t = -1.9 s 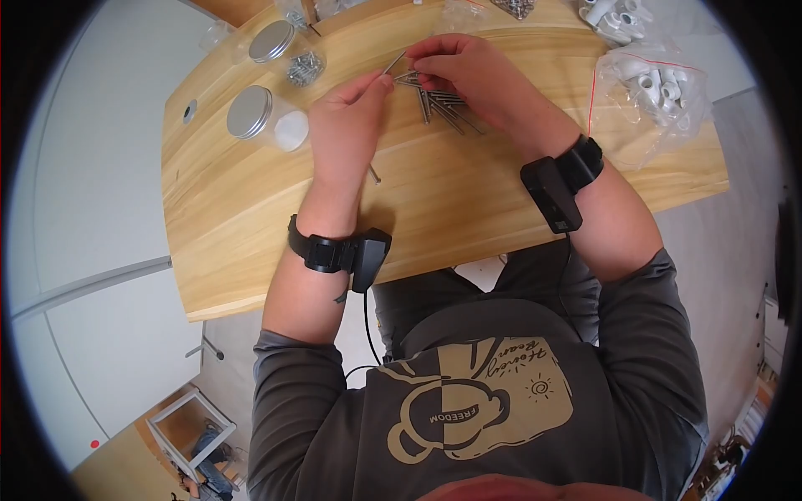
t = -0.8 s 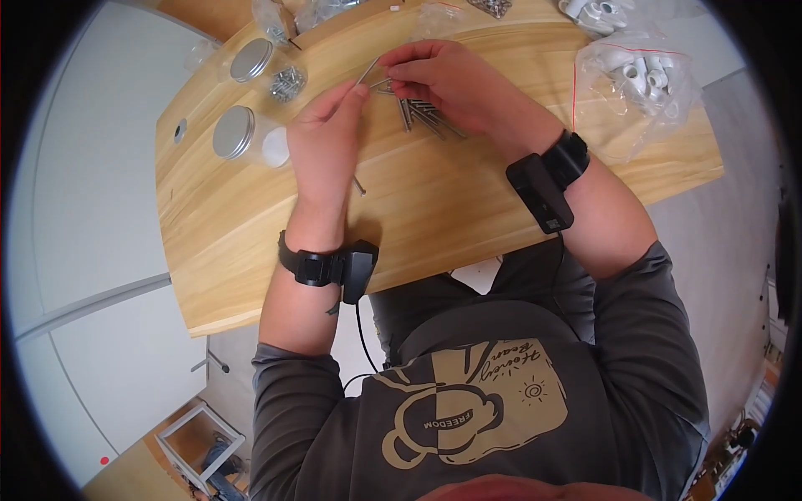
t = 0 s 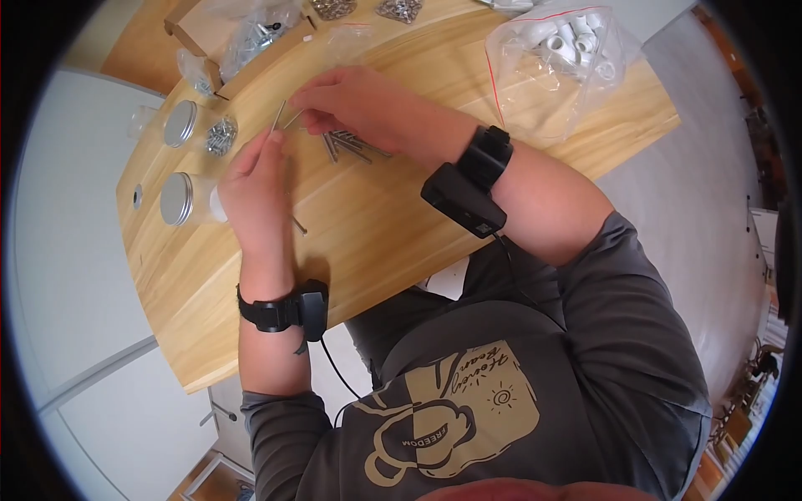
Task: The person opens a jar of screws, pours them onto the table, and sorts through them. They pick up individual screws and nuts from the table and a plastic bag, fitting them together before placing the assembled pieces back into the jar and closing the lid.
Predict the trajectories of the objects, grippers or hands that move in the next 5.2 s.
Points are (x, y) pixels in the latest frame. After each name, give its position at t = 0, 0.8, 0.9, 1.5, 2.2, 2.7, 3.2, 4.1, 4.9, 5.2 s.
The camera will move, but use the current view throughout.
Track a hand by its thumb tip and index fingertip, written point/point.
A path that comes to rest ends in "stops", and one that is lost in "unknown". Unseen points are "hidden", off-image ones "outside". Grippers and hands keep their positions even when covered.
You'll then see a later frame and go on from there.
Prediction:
long steel screw: (278, 116) (276, 117) (278, 116) (277, 116) (295, 128) (303, 140) (303, 140) (305, 145) hidden hidden
left hand: (275, 136)/(275, 130) (275, 136)/(274, 130) (276, 135)/(274, 129) (275, 136)/(275, 127) (288, 140)/(282, 133) (293, 151)/(298, 140) (296, 153)/(298, 141) (254, 135)/(269, 127) (224, 143)/(251, 127) (246, 137)/(264, 128)
right hand: (296, 107)/(299, 115) (296, 107)/(305, 122) (298, 109)/(298, 120) (300, 110)/(296, 112) (318, 76)/(311, 72) outside (338, 10)/(344, 18) (332, 15)/(344, 25) (294, 165)/(280, 158) (294, 165)/(282, 162)

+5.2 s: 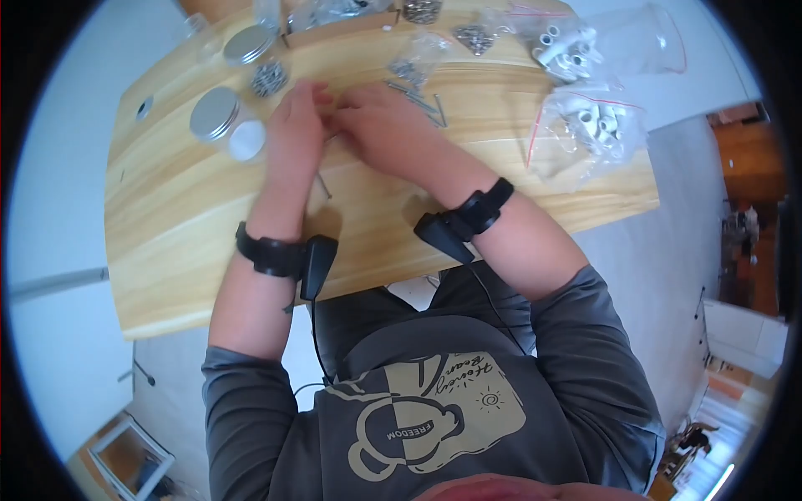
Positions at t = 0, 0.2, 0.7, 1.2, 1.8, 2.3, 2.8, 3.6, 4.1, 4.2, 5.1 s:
long steel screw: hidden hidden (355, 87) (349, 98) (364, 95) (368, 90) (369, 96) (368, 96) (366, 96) (371, 95) (358, 82)
left hand: (311, 87)/(323, 88) (324, 91)/(330, 95) (343, 93)/(342, 105) (338, 87)/(336, 119) (348, 93)/(345, 118) (359, 102)/(350, 108) (351, 98)/(347, 121) (351, 95)/(349, 124) (355, 101)/(349, 120) (356, 99)/(351, 117) (343, 89)/(342, 112)
right hand: (347, 132)/(335, 125) (352, 116)/(345, 108) (367, 83)/(364, 85) (361, 88)/(359, 99) (372, 79)/(363, 86) (382, 71)/(370, 74) (376, 78)/(362, 78) (376, 79)/(360, 81) (376, 78)/(361, 80) (376, 77)/(360, 80) (410, 46)/(401, 46)

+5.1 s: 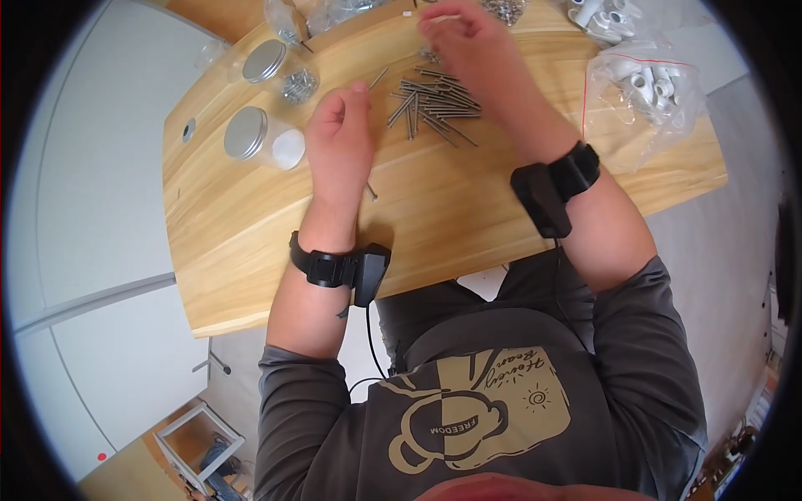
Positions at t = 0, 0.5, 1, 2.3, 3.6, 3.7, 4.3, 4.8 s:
long steel screw: (377, 78) (383, 83) (392, 92) (393, 123) hidden hidden hidden hidden
long steel screw: (372, 190) (372, 190) (372, 190) (372, 190) hidden hidden hidden (376, 81)
left hand: (364, 87)/(370, 111) (367, 87)/(374, 110) (379, 93)/(380, 113) (337, 86)/(362, 97) (287, 99)/(348, 85) (284, 101)/(344, 85) (326, 89)/(356, 94) (369, 87)/(376, 93)
right hand: (423, 29)/(415, 31) outside outside/(482, 1) (407, 81)/(410, 79) (376, 182)/(380, 163) (379, 175)/(380, 162) (378, 141)/(381, 136) (383, 75)/(383, 74)

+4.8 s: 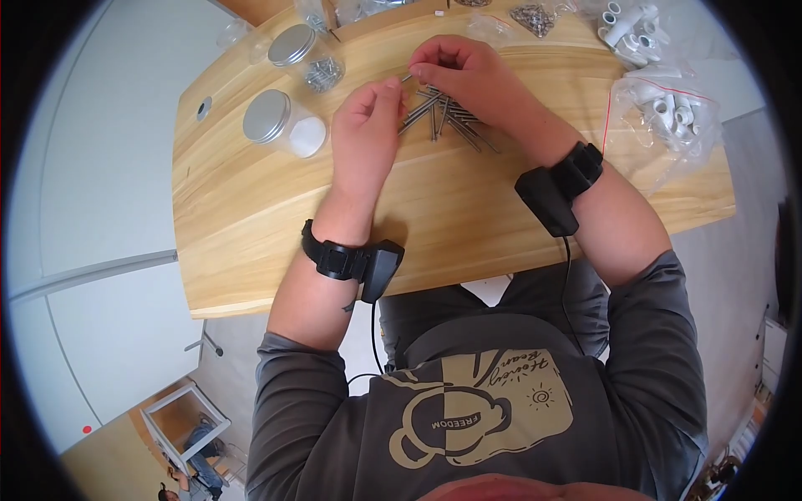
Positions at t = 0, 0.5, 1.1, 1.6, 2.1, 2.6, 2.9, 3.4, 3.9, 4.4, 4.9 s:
small clear plastic bag of nuts: (486, 28) (486, 28) (486, 28) (486, 28) (486, 28) (486, 28) (486, 28) (486, 28) (486, 28) (480, 47) (477, 49)
left hand: (398, 83)/(404, 90) (385, 82)/(395, 112) (392, 81)/(398, 117) (393, 82)/(399, 123) (394, 84)/(399, 120) (391, 85)/(400, 122) (397, 86)/(404, 124) (396, 87)/(403, 121) (398, 88)/(404, 125) (402, 87)/(407, 124) (403, 86)/(412, 112)
right hand: (414, 73)/(413, 71) (417, 69)/(413, 66) (419, 69)/(413, 66) (422, 69)/(415, 66) (423, 71)/(415, 70) (423, 72)/(415, 72) (423, 72)/(417, 70) (423, 74)/(416, 75) (475, 4)/(467, 2) (512, 12)/(509, 16) (487, 20)/(486, 13)

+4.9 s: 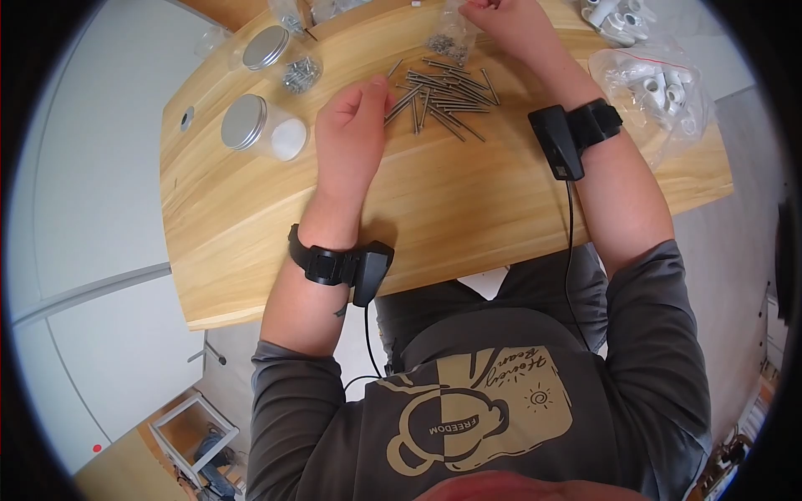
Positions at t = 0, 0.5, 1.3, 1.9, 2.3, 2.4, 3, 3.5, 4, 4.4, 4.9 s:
small clear plastic bag of nuts: (454, 34) (444, 19) (427, 52) (430, 47) (426, 49) (424, 51) (434, 46) (440, 47) (435, 56) hidden hidden
long steel screw: (393, 69) (395, 68) (385, 67) (374, 65) (368, 62) (366, 66) (364, 65) (375, 68) (384, 70) stops
left hand: (380, 79)/(392, 105) (381, 81)/(395, 92) (375, 82)/(381, 74) (373, 81)/(378, 77) (373, 79)/(381, 73) (374, 79)/(378, 74) (363, 84)/(377, 67) (371, 85)/(386, 72) (380, 84)/(381, 73) stops
right hand: (465, 5)/outside outside (444, 1)/outside (455, 38)/(450, 36) (454, 40)/(466, 45) (451, 40)/(459, 44) (457, 43)/(458, 45) (451, 38)/(464, 45) (436, 26)/(442, 29) (401, 66)/(395, 58) (404, 61)/(395, 53)

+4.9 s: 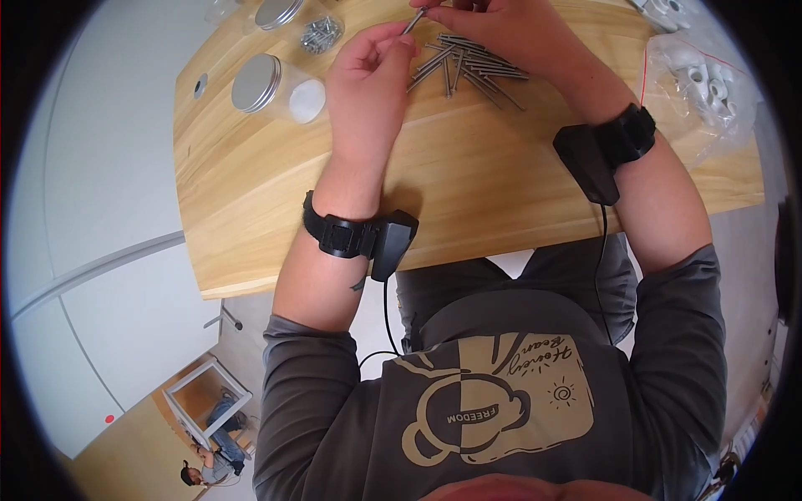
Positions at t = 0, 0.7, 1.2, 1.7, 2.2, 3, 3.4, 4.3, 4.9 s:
long steel screw: (412, 23) (416, 22) (418, 26) (415, 29) (407, 22) (397, 20) (398, 21) (391, 45) hidden
small steel nut: (422, 11) (427, 11) (429, 17) (430, 19) (419, 14) (408, 13) (408, 12) (405, 36) hidden
left hand: (407, 39)/(408, 27) (407, 37)/(411, 24) (408, 39)/(412, 28) (407, 39)/(413, 30) (394, 35)/(409, 29) (383, 33)/(403, 29) (385, 32)/(403, 28) (389, 48)/(386, 45) (433, 71)/(420, 61)
right hand: (436, 17)/(425, 9) (436, 21)/(431, 9) (440, 28)/(443, 19) (437, 34)/(454, 21) (440, 41)/outside (450, 33)/outside (450, 16)/outside outside (496, 3)/(497, 7)

